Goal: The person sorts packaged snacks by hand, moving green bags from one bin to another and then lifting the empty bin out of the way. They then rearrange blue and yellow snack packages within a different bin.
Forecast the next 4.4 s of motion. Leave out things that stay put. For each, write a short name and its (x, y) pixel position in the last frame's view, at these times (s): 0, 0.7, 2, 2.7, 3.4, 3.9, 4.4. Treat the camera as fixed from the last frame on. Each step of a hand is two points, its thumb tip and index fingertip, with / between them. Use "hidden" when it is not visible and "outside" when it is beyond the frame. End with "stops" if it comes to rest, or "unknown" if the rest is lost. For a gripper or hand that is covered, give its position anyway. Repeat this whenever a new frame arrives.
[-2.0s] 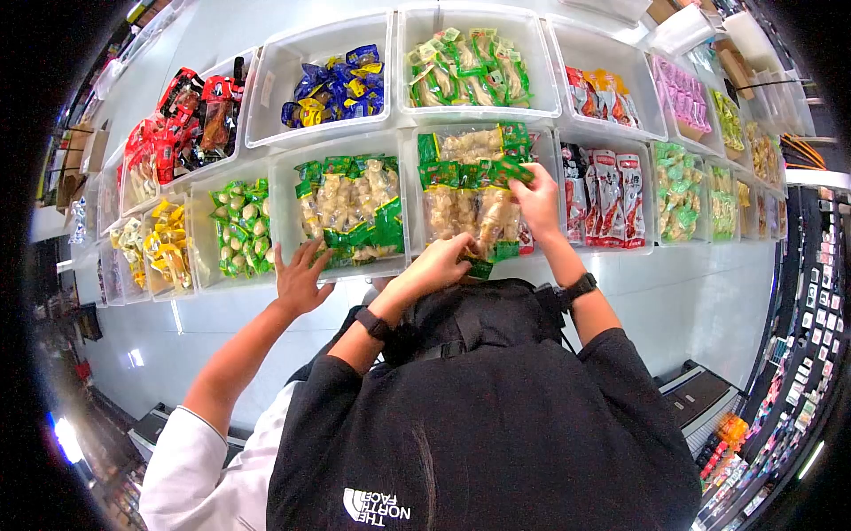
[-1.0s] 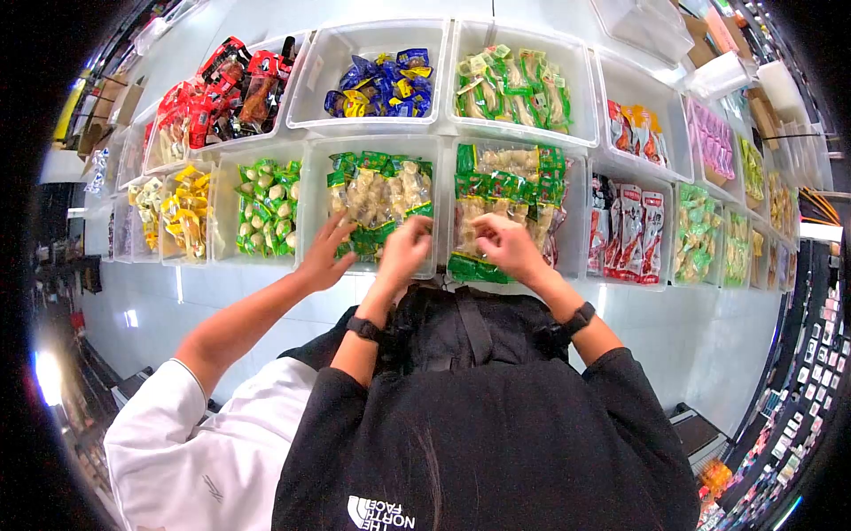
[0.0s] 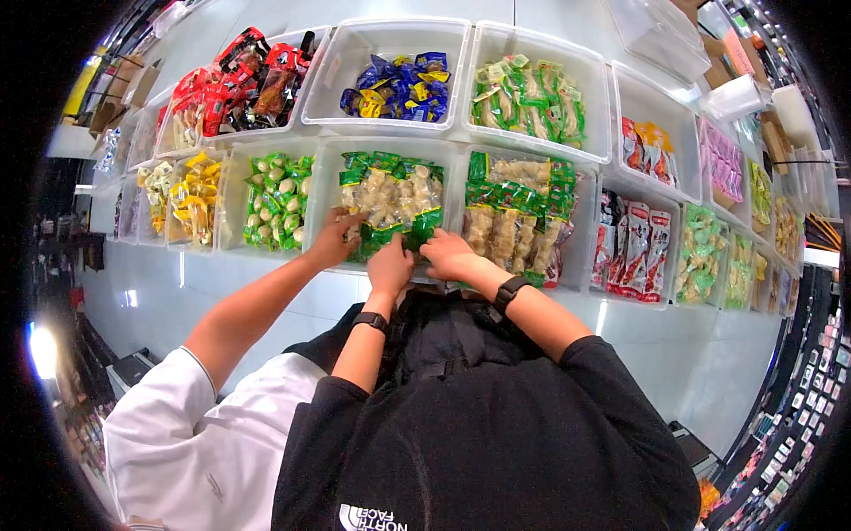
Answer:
green-edged chicken feet snack bag: (404, 196) (404, 196) (404, 196) (402, 198) (408, 197) (418, 198) (492, 225)
left hand: (373, 240)/(380, 218) (482, 214)/(475, 201) (462, 250)/(465, 238) (424, 218)/(415, 202) (417, 210)/(413, 210) (410, 199)/(406, 198) (449, 242)/(447, 241)
right hand: (435, 266)/(433, 256) (518, 238)/(520, 233) (557, 279)/(552, 273) (479, 237)/(472, 228) (482, 247)/(477, 237) (487, 243)/(484, 234) (530, 186)/(524, 182)

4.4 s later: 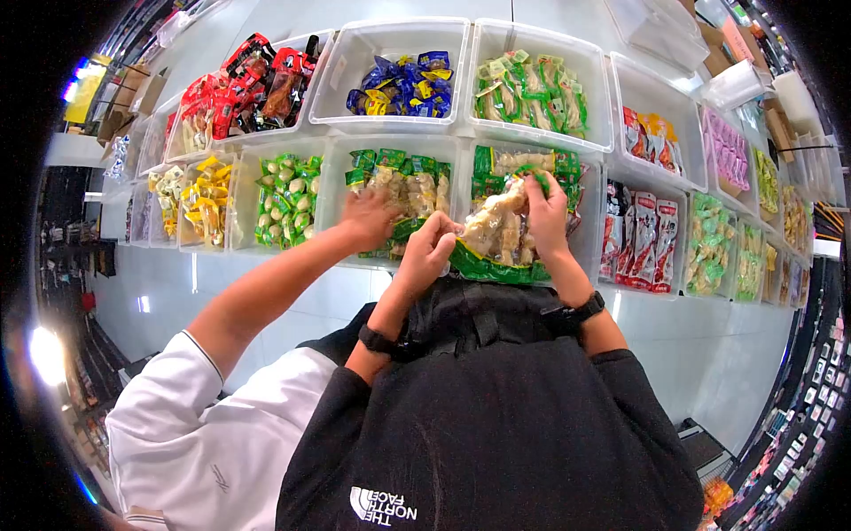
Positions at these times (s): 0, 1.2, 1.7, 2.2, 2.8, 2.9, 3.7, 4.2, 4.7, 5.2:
green-edged chicken feet snack bag: (493, 212) (530, 255) (529, 257) (526, 254) (520, 258) (521, 262) (520, 260) (557, 266) (560, 242) (540, 230)
left hand: (452, 231)/(451, 230) (474, 154)/(482, 127) (461, 176)/(460, 154) (492, 282)/(491, 272) (489, 281)/(483, 282) (488, 284)/(484, 286) (485, 283)/(484, 281) (510, 291)/(511, 280) (519, 280)/(512, 278) (512, 271)/(502, 268)
right hand: (530, 173)/(524, 170) (580, 218)/(567, 221) (568, 239)/(566, 225) (570, 229)/(569, 216) (556, 237)/(563, 214) (559, 242)/(564, 217) (574, 229)/(564, 227) (596, 246)/(585, 239) (593, 210)/(590, 205) (556, 211)/(574, 189)

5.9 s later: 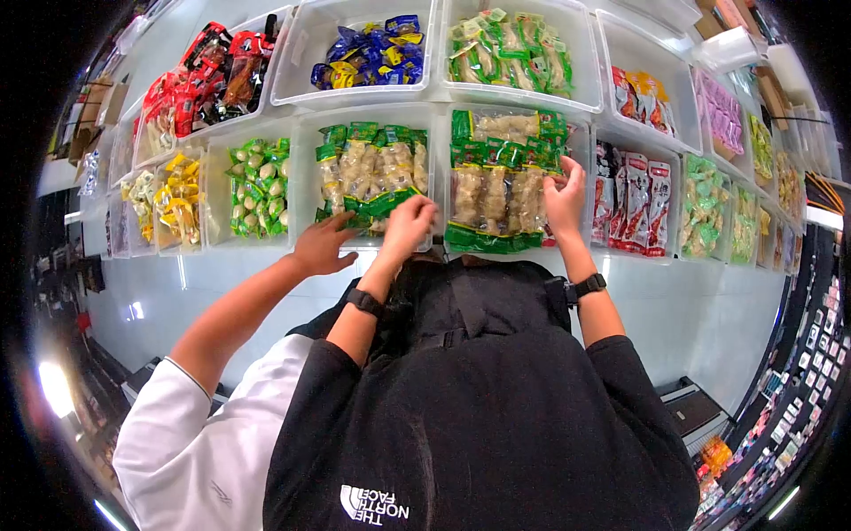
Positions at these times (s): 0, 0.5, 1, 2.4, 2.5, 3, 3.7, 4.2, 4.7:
green-edged chicken feet snack bag: (399, 165) (398, 163) (388, 167) (475, 196) stops
green-edged chicken feet snack bag: hidden hidden hidden (364, 169) (364, 169) (364, 169) (361, 161) (376, 157) (490, 158)
left hand: (423, 200)/(423, 199) (404, 186)/(394, 186) (416, 188)/(412, 186) (462, 233)/(454, 211) (463, 233)/(453, 209) (426, 197)/(414, 188) (367, 173)/(342, 157) (364, 173)/(364, 165) (462, 196)/(469, 159)
right hand: (551, 175)/(565, 156) (553, 177)/(564, 159) (470, 172)/(462, 174) (500, 161)/(505, 148) (501, 160)/(510, 142) (492, 180)/(490, 155) (488, 179)/(485, 156) (470, 176)/(466, 161) (523, 135)/(499, 128)

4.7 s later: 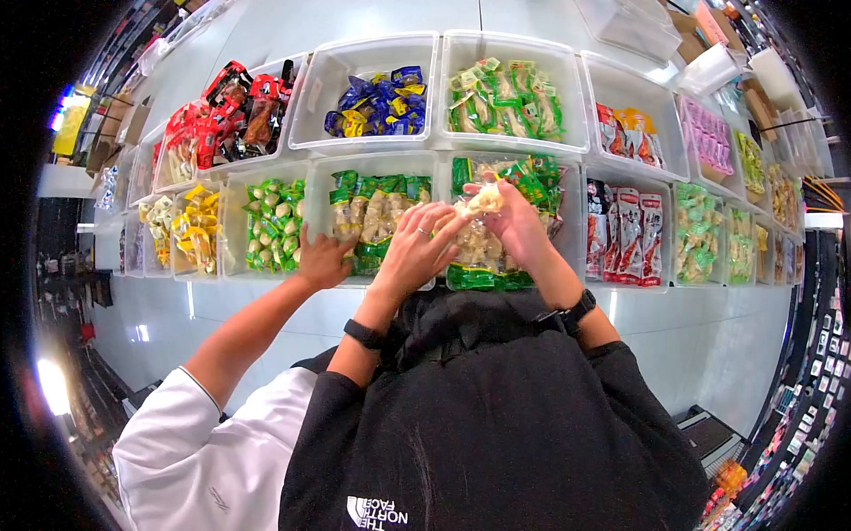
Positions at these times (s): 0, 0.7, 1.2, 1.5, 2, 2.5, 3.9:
green-edged chicken feet snack bag: (479, 203) (504, 170) stops
green-edged chicken feet snack bag: hidden (340, 219) (340, 219) (340, 219) (342, 213) (348, 207) (561, 239)
left hand: (455, 238)/(460, 205) (456, 164)/(454, 159) (435, 178)/(438, 164) (406, 292)/(422, 270) (340, 286)/(344, 266) (355, 222)/(351, 216) (534, 269)/(552, 257)
right hand: (508, 180)/(487, 175) (543, 165)/(551, 159) (547, 181)/(560, 169) (536, 196)/(547, 183) (535, 209)/(542, 197) (531, 212)/(535, 199) (553, 257)/(562, 240)

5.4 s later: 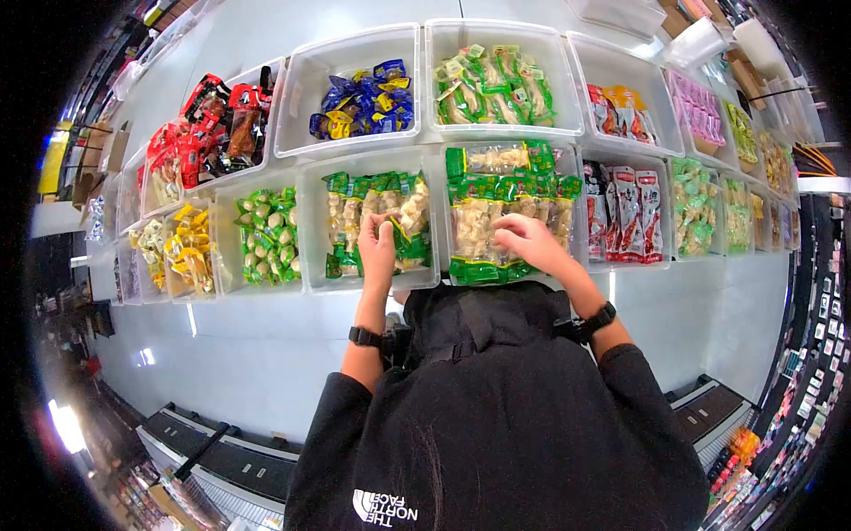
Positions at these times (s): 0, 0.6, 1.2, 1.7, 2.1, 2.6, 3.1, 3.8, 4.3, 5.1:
green-edged chicken feet snack bag: (410, 212) (475, 223) (562, 227) (557, 222) stops
green-edged chicken feet snack bag: hidden hidden (402, 213) (402, 213) (399, 212) (404, 213) (477, 210) (503, 217) (503, 230) (503, 230)
left hand: (387, 221)/(388, 224) (442, 260)/(435, 263) (532, 261)/(528, 255) (396, 225)/(392, 220) (407, 231)/(391, 231) (408, 226)/(403, 222) (472, 265)/(465, 240) (490, 257)/(502, 247) (379, 236)/(365, 226) (362, 236)/(358, 236)
right hand: (487, 228)/(483, 225) (503, 199)/(501, 198) (570, 193)/(572, 195) (557, 192)/(571, 176) (505, 197)/(509, 176) (459, 223)/(461, 212) (472, 204)/(466, 191) (515, 216)/(525, 194) (512, 204)/(526, 179) (477, 210)/(479, 187)

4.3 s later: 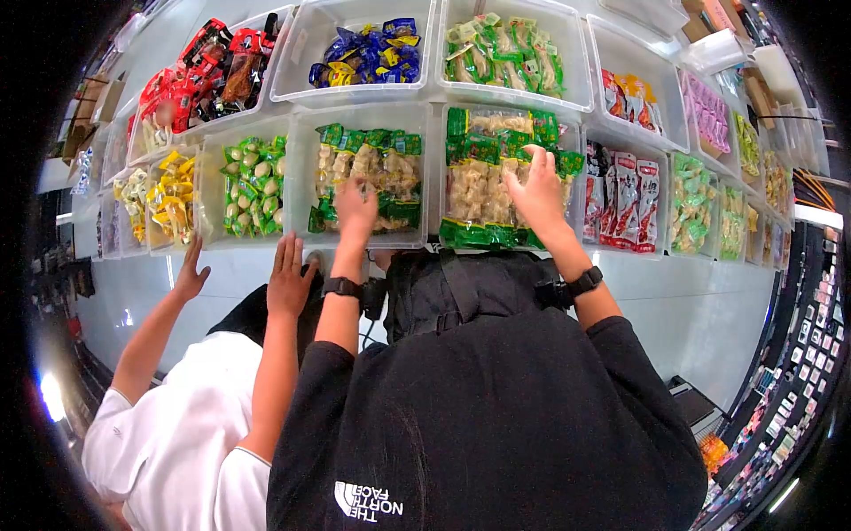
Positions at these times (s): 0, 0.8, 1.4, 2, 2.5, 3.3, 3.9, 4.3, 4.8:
green-edged chicken feet snack bag: (364, 169) (349, 170) (422, 151) (518, 176) (517, 172) (506, 123) stops
left hand: (366, 192)/(353, 181) (348, 191)/(345, 191) (411, 196)/(426, 194) (494, 204)/(489, 158) (477, 180)/(479, 163) (458, 113)/(465, 102) (344, 179)/(328, 173) stops
right hand: (512, 169)/(529, 146) (475, 171)/(479, 148) (444, 148)/(441, 142) (551, 155)/(544, 154) (553, 162)/(549, 158) (555, 126)/(567, 121) (530, 142)/(536, 138) (524, 150)/(527, 147) (521, 155)/(525, 148)

